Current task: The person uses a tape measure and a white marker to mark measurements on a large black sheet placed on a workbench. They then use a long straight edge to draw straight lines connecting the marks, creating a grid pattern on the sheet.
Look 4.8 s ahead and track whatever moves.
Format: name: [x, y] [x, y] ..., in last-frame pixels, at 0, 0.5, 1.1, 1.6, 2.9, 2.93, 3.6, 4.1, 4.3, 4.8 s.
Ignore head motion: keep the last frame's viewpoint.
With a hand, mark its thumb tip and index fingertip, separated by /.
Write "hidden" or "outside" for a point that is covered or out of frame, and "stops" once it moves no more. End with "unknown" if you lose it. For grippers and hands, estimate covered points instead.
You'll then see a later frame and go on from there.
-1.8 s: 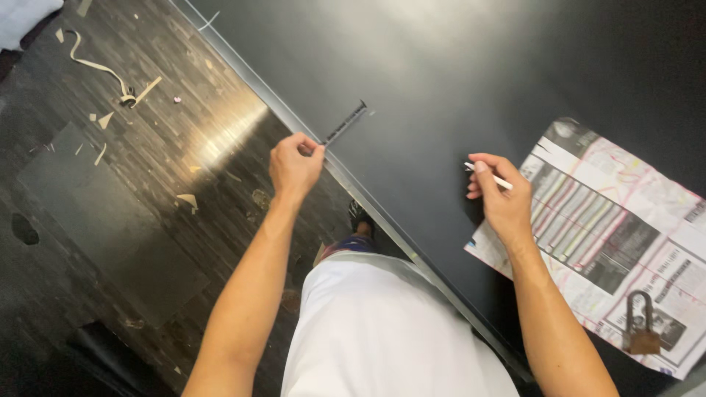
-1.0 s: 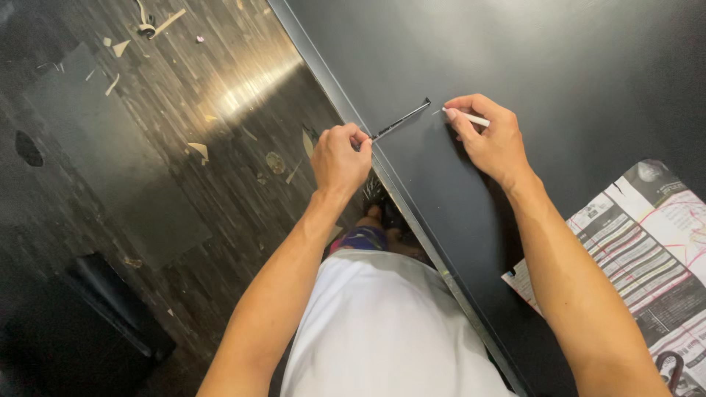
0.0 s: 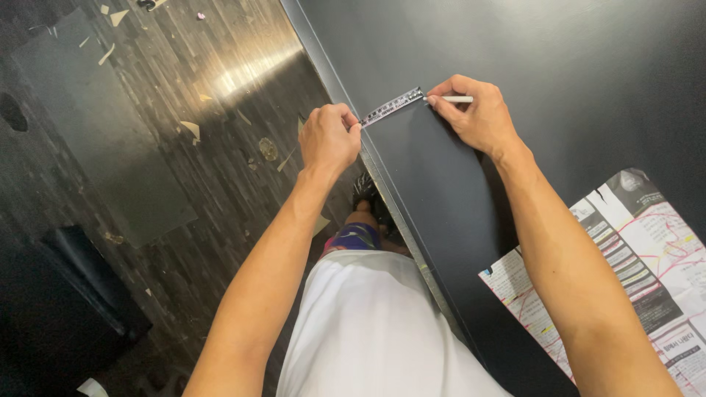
tape measure: [387, 108] [389, 110] [391, 111] [392, 111] outside outside outside outside stops
white marker: [451, 99] [451, 99] [457, 101] [458, 100] outside outside outside outside outside outside
left hand: [359, 126]/[354, 126] [360, 128]/[355, 128] [362, 129]/[357, 128] [364, 130]/[358, 130] outside outside outside stops
right hand: [431, 99]/[432, 99] [433, 99]/[434, 99] [436, 105]/[438, 103] [437, 102]/[439, 103] outside outside outside outside outside outside

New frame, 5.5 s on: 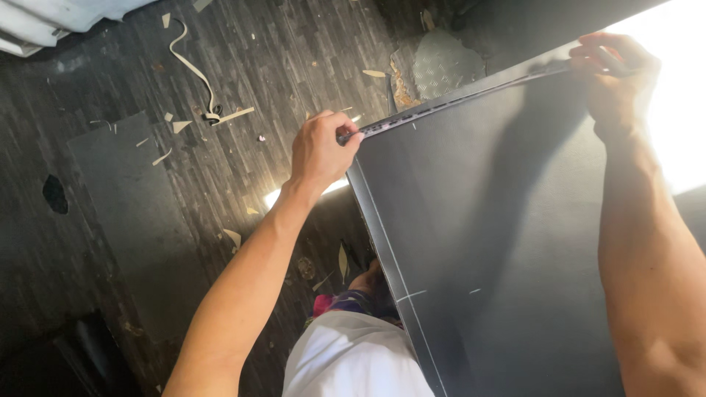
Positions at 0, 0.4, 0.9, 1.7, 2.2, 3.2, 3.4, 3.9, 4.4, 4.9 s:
tape measure: [458, 98] [461, 97] [481, 92] [480, 89] [486, 89] [482, 86] [480, 85] [482, 89] [487, 87] [488, 86]
white marker: [613, 71] [606, 67] [628, 70] [648, 66] [634, 63] [620, 62] [614, 56] [584, 75] stops
left hand: [360, 135]/[353, 133] [362, 136]/[355, 138] [380, 133]/[374, 133] [378, 133]/[372, 134] [384, 133]/[379, 134] [381, 133]/[374, 136] stops
right hand: [578, 64]/[579, 40] [579, 63]/[589, 37] [601, 52]/[617, 30] [631, 52]/[628, 47] [614, 53]/[612, 53] [600, 52]/[599, 52] [597, 47]/[597, 50] [563, 65]/[564, 62] stops

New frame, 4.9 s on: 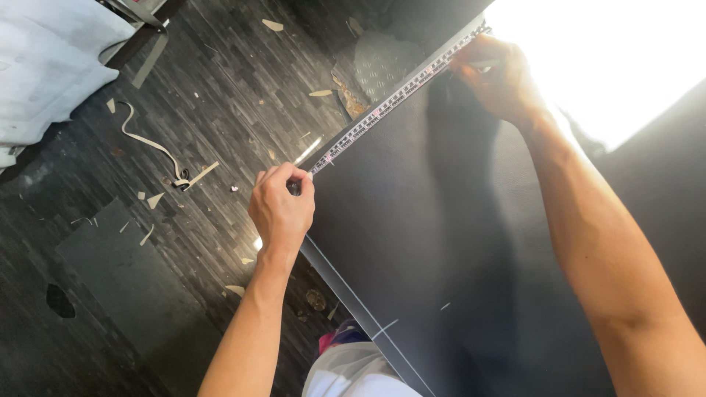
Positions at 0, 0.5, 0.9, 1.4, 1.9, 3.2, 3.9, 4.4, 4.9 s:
tape measure: [393, 101] [395, 100] [395, 98] [395, 101] [394, 102] [422, 123] [559, 312] [578, 301] [562, 282]
white marker: [479, 64] [439, 92] [436, 95] [434, 96] [394, 125] [593, 353] outside outside outside
left hand: [310, 176]/[303, 182] [310, 177]/[302, 181] [310, 176]/[303, 181] [311, 176]/[305, 181] [310, 174]/[304, 179] [348, 179]/[342, 187] [479, 359]/[469, 354] [481, 355]/[474, 358] [471, 338]/[463, 342]
right hand: [458, 65]/[456, 56] [413, 95]/[419, 88] [420, 100]/[419, 94] [418, 100]/[419, 92] [377, 132]/[373, 124] [573, 333]/[565, 330] outside outside [636, 388]/[629, 382]

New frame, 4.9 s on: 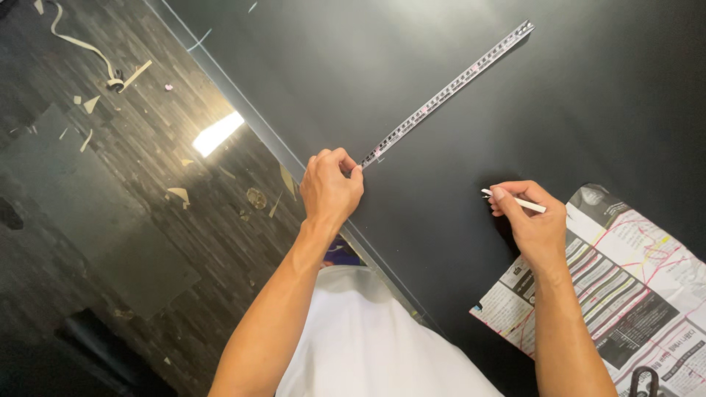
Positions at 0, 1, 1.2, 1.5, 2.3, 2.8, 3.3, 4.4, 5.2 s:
white marker: [516, 201] [540, 144] [562, 92] [558, 39] [549, 51] [547, 48] [523, 69] [512, 69] [474, 94]
right hand: [499, 188]/[495, 187] [520, 134]/[517, 134] [541, 79]/[539, 83] [539, 35]/[541, 36] [528, 47]/[531, 50] [529, 46]/[533, 50] [502, 65]/[501, 69] [493, 68]/[497, 71] [455, 95]/[456, 93]

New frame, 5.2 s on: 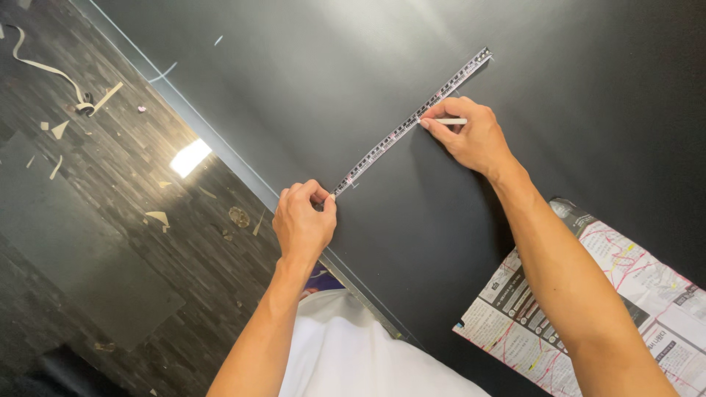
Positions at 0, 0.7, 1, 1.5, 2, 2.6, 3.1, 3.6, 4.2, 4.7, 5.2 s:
tape measure: [407, 126] [411, 122] [411, 122] [410, 120] [415, 121] [436, 138] [441, 82] [457, 86] [465, 88] stops
white marker: [445, 121] [443, 132] [412, 152] [410, 152] [411, 152] [527, 284] [590, 284] [560, 115] [533, 93] stops
left hand: [332, 198]/[323, 204] [333, 198]/[325, 203] [333, 197]/[325, 202] [332, 196]/[324, 201] [335, 195]/[327, 201] [354, 195]/[346, 198] [365, 157]/[358, 159] [372, 152]/[364, 155] [368, 156]/[357, 163] [367, 160]/[356, 165] [365, 155]/[355, 159]
right hand: [426, 123]/[427, 120] [425, 136]/[430, 132] [391, 154]/[390, 147] [393, 154]/[393, 147] [396, 155]/[397, 146] [516, 270]/[514, 259] [587, 269]/[583, 260] [548, 100]/[552, 78] [518, 72]/[521, 51] [521, 73]/[522, 55] [521, 70]/[524, 49]

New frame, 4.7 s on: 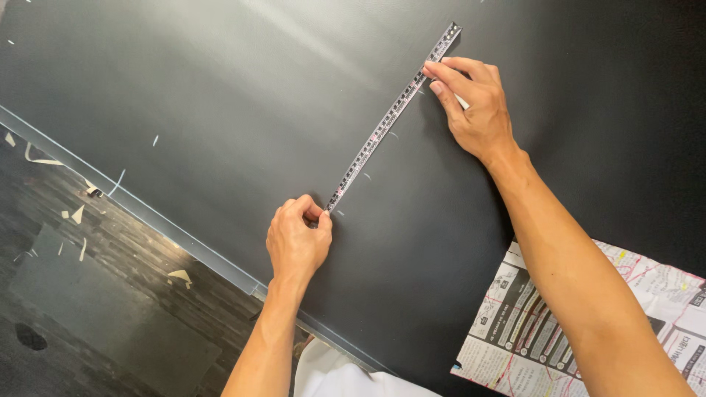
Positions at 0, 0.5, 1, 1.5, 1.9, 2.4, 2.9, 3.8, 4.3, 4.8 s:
tape measure: [388, 119] [386, 115] [379, 117] [381, 113] [380, 113] [376, 118] [380, 119] [342, 124] [263, 54] outside
white marker: [459, 99] [457, 95] [474, 52] [451, 76] [491, 19] [479, 20] [479, 18] outside [496, 7] [574, 27]
left hand: [326, 215]/[316, 223] [324, 210]/[314, 217] [319, 210]/[310, 219] [320, 206]/[312, 213] [321, 208]/[312, 215] [321, 211]/[312, 218] [325, 211]/[317, 219] [307, 207]/[302, 213] [225, 153]/[219, 155] [42, 70]/[37, 72]
right hand: [433, 83]/[426, 67] [431, 80]/[424, 61] [453, 46]/[444, 29] [429, 71]/[418, 53] [473, 10]/[466, 8] [458, 18]/[459, 27] [456, 18]/[460, 24] [441, 1]/[447, 1] outside [566, 17]/[562, 21]

